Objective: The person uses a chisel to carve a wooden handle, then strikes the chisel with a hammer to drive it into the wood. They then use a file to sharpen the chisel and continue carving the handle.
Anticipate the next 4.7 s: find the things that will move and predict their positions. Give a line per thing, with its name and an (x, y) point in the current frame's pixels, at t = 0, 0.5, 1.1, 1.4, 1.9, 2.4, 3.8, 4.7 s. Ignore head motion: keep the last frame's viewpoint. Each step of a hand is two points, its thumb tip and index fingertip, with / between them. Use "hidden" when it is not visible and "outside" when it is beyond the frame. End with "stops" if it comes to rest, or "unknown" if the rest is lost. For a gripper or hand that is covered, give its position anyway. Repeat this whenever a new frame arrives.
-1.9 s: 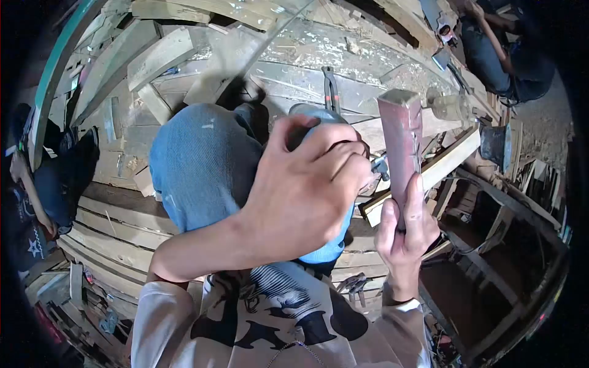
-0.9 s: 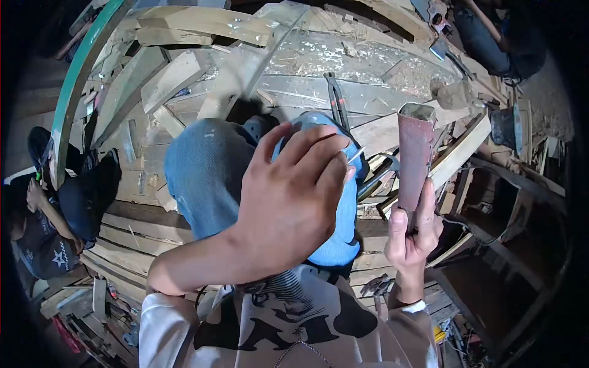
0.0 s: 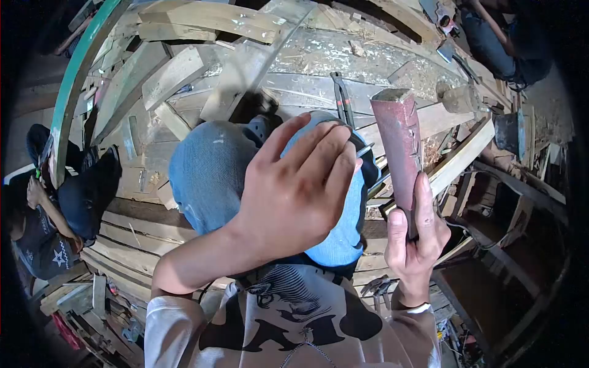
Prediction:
wooden block wrapped in reddish sandpaper: (400, 156) (381, 137) (387, 150) (390, 157) (407, 164) (414, 173) (401, 182) (393, 166)
long wooden-handled chisel with thin tip: (363, 152) (355, 142) (354, 145) (352, 146) (355, 142) (248, 241) (236, 222) (236, 223)
left hand: (344, 168)/(348, 147) (338, 160)/(337, 141) (334, 162)/(335, 141) (336, 166)/(336, 147) (335, 167)/(338, 146) (352, 204)/(354, 186) (351, 190)/(353, 178) (354, 208)/(359, 181)
right hand: (392, 208)/(412, 169) (385, 191)/(391, 147) (397, 205)/(399, 159) (399, 210)/(403, 165) (416, 216)/(423, 173) (399, 222)/(425, 182) (387, 214)/(406, 184) (382, 214)/(399, 178)

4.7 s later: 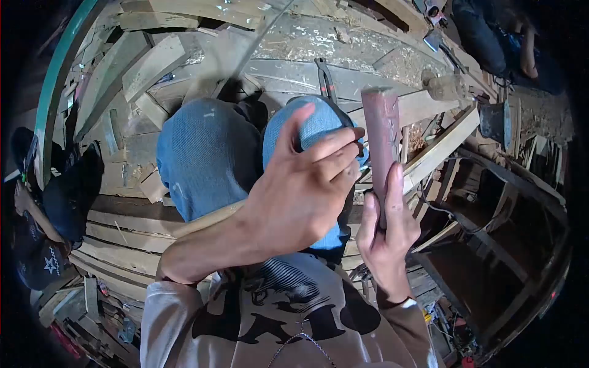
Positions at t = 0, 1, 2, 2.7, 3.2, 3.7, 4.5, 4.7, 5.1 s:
wooden block wrapped in reddish sandpaper: (383, 152) (376, 170) (405, 203) (408, 178) (394, 170) (382, 167) (378, 170) (374, 177) (410, 192)
long wooden-handled chisel with thin tip: (225, 213) (219, 215) (221, 215) (216, 225) (370, 164) (367, 167) (364, 165) (361, 165) (364, 157)
left hand: (346, 194)/(349, 166) (341, 182)/(347, 167) (339, 184)/(346, 176) (346, 186)/(360, 173) (343, 180)/(358, 162) (341, 185)/(346, 168) (330, 179)/(355, 164) (324, 176)/(353, 154) (330, 174)/(351, 160)
right hand: (372, 200)/(389, 164) (360, 205)/(386, 178) (389, 230)/(415, 210) (379, 215)/(409, 187) (372, 212)/(402, 181) (364, 204)/(391, 179) (367, 206)/(393, 177) (359, 211)/(385, 188) (392, 222)/(415, 198)

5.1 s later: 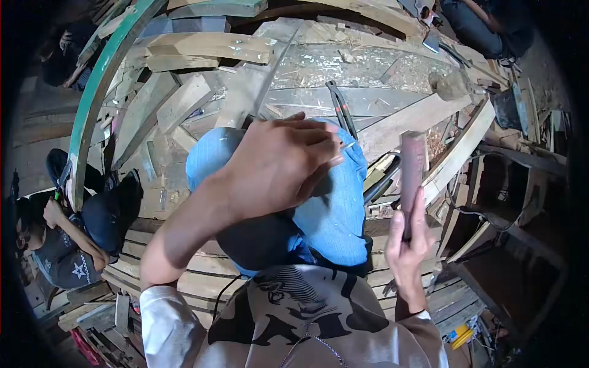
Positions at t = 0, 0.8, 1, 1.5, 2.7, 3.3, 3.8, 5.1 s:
wooden block wrapped in reddish sandpaper: (411, 181) (365, 143) (367, 134) (373, 136) (366, 115) (418, 174) (408, 150) (375, 143)
long wooden-handled chisel with thin tip: (347, 146) (343, 134) (345, 134) (200, 203) (354, 135) (202, 208) (205, 201) (198, 206)
left hand: (321, 165)/(335, 150) (323, 152)/(332, 135) (328, 150)/(331, 135) (331, 154)/(335, 137) (333, 152)/(332, 142) (342, 157)/(342, 142) (336, 173)/(342, 166) (326, 175)/(340, 158)
right hand: (399, 213)/(417, 185) (363, 180)/(373, 145) (362, 175)/(377, 136) (373, 178)/(382, 136) (364, 163)/(375, 118) (398, 211)/(421, 181) (388, 193)/(412, 159) (363, 183)/(380, 151)

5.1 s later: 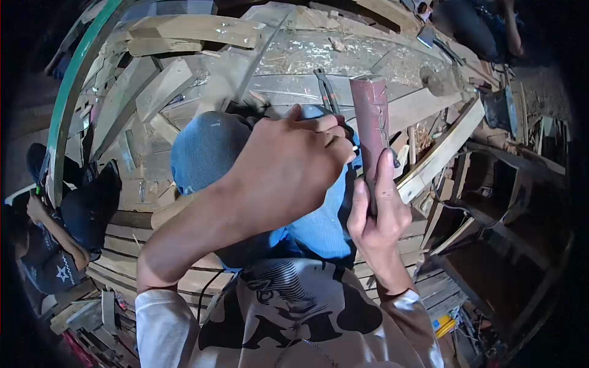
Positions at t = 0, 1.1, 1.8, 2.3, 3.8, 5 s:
wooden block wrapped in reddish sandpaper: (374, 140) (391, 141) (388, 146) (378, 128) (380, 120) (411, 153)
long wooden-handled chisel with thin tip: (177, 208) (348, 131) (359, 140) (361, 134) (361, 132) (363, 151)
left hand: (319, 173)/(336, 155) (328, 136)/(326, 146) (333, 154)/(342, 143) (337, 149)/(337, 138) (336, 149)/(337, 140) (346, 158)/(343, 147)
right hand: (357, 182)/(379, 149) (372, 184)/(398, 146) (374, 191)/(395, 153) (369, 177)/(388, 138) (370, 169)/(388, 128) (396, 186)/(423, 155)

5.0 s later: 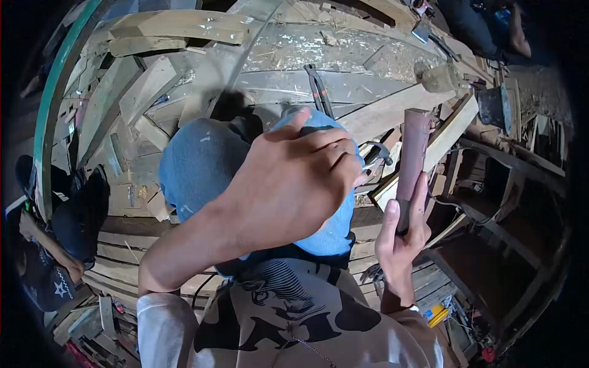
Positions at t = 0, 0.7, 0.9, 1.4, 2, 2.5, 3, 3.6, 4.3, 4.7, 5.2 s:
wooden block wrapped in reddish sandpaper: (411, 167) (429, 108) (435, 106) (453, 115) (395, 154) (379, 176) (373, 161) (372, 180) (373, 158) (371, 186) (372, 168)
long wooden-handled chisel with thin tip: (364, 173) (360, 170) (362, 173) (363, 175) (212, 224) (207, 221) (208, 224) (204, 232) stops
left hand: (345, 180)/(343, 168) (340, 178)/(341, 165) (339, 182)/(341, 170) (340, 183)/(341, 170) (333, 180)/(333, 162) (331, 176)/(331, 160) (330, 187)/(328, 167) (330, 179)/(329, 167) (336, 179)/(338, 170) (330, 183)/(331, 168) (335, 184)/(333, 175)
right hand: (394, 202)/(423, 170) (365, 168)/(420, 123) (371, 165)/(425, 124) (405, 159)/(439, 129) (374, 207)/(396, 170) (359, 219)/(379, 185) (354, 211)/(372, 177) (359, 218)/(376, 187) (360, 207)/(376, 172) (357, 226)/(375, 196) (358, 215)/(375, 177)

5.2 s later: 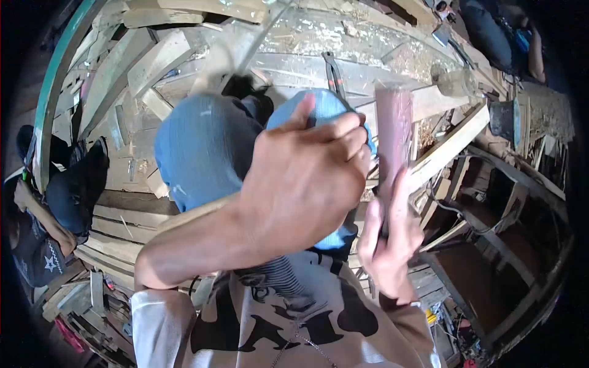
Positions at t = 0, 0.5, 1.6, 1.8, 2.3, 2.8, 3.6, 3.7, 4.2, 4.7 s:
wooden block wrapped in reddish sandpaper: (393, 156) (391, 136) (387, 178) (385, 152) (415, 192) (418, 183) (400, 179) (398, 177) (390, 180) (386, 175)
long wooden-handled chisel with thin tip: (204, 211) (203, 213) (197, 215) (188, 221) (199, 219) (220, 217) (233, 217) (231, 218) (223, 219) (222, 213)
left hand: (356, 168)/(354, 158) (356, 164)/(360, 149) (347, 165)/(355, 154) (352, 165)/(355, 154) (361, 172)/(366, 163) (359, 178)/(357, 168) (359, 183)/(359, 175) (358, 183)/(360, 174) (353, 182)/(360, 172) (353, 180)/(361, 169)
right hand: (373, 204)/(397, 165) (374, 193)/(394, 152) (374, 216)/(396, 184) (378, 202)/(399, 163) (401, 221)/(426, 195) (399, 216)/(426, 189) (376, 218)/(403, 190) (375, 216)/(404, 188) (367, 209)/(390, 188) (362, 201)/(391, 188)

